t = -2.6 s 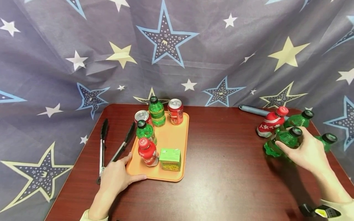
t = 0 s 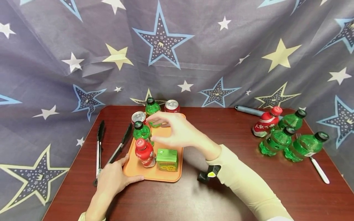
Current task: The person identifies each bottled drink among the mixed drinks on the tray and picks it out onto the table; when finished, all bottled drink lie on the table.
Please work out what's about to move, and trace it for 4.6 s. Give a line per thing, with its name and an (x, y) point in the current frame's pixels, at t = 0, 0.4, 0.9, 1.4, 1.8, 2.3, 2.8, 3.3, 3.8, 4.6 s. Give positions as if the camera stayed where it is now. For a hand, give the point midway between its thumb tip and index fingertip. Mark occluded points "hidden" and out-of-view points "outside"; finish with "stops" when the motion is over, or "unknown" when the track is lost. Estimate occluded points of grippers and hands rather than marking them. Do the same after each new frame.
red plastic bottle with red cap: (145, 153) (145, 153) (145, 153) (145, 153) (144, 153) (145, 147) (158, 127) (191, 116) (220, 117) (248, 127)
right hand: (146, 130) (138, 140) (135, 147) (136, 152) (137, 153) (138, 147) (151, 126) (184, 113) (213, 113) (242, 122)

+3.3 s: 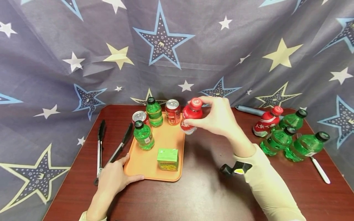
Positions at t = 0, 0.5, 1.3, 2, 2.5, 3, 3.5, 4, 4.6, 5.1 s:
red plastic bottle with red cap: (191, 116) (220, 117) (248, 127) (255, 138) (255, 140) (255, 143) (252, 140) stops
right hand: (185, 113) (214, 112) (242, 122) (251, 133) (253, 134) (254, 132) (253, 133) (248, 124) (201, 93) (162, 95)

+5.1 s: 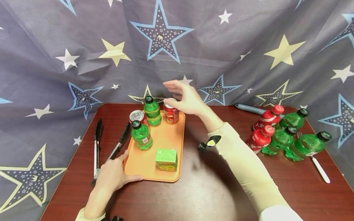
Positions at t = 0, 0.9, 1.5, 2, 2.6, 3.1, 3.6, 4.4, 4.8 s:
green soda bottle with black cap: (152, 112) (152, 112) (152, 112) (153, 102) (166, 86) (203, 87) (225, 96) (242, 113) (246, 117)
right hand: (160, 93) (143, 99) (144, 103) (148, 92) (164, 73) (201, 74) (224, 84) (241, 101) (245, 107)

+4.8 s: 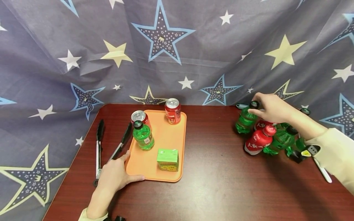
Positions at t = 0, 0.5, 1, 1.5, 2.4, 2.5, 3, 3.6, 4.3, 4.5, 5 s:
green soda bottle with black cap: (247, 118) (251, 121) (252, 122) (256, 123) stops
right hand: (246, 107) (249, 109) (250, 110) (241, 91) (179, 72) (169, 77) (139, 109) (135, 124) (137, 129) (137, 132) (137, 138)

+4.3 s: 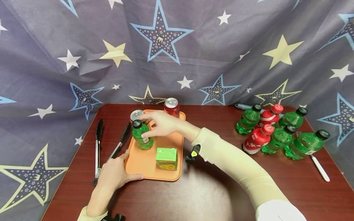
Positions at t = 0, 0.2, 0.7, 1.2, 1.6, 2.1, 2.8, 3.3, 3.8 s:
green soda bottle with black cap: (143, 135) (145, 138) (145, 138) (154, 122) (173, 106) (200, 94) (226, 101) (228, 108) (229, 116)
right hand: (136, 129) (136, 132) (136, 137) (146, 121) (164, 103) (192, 93) (219, 94) (222, 104) (223, 112)

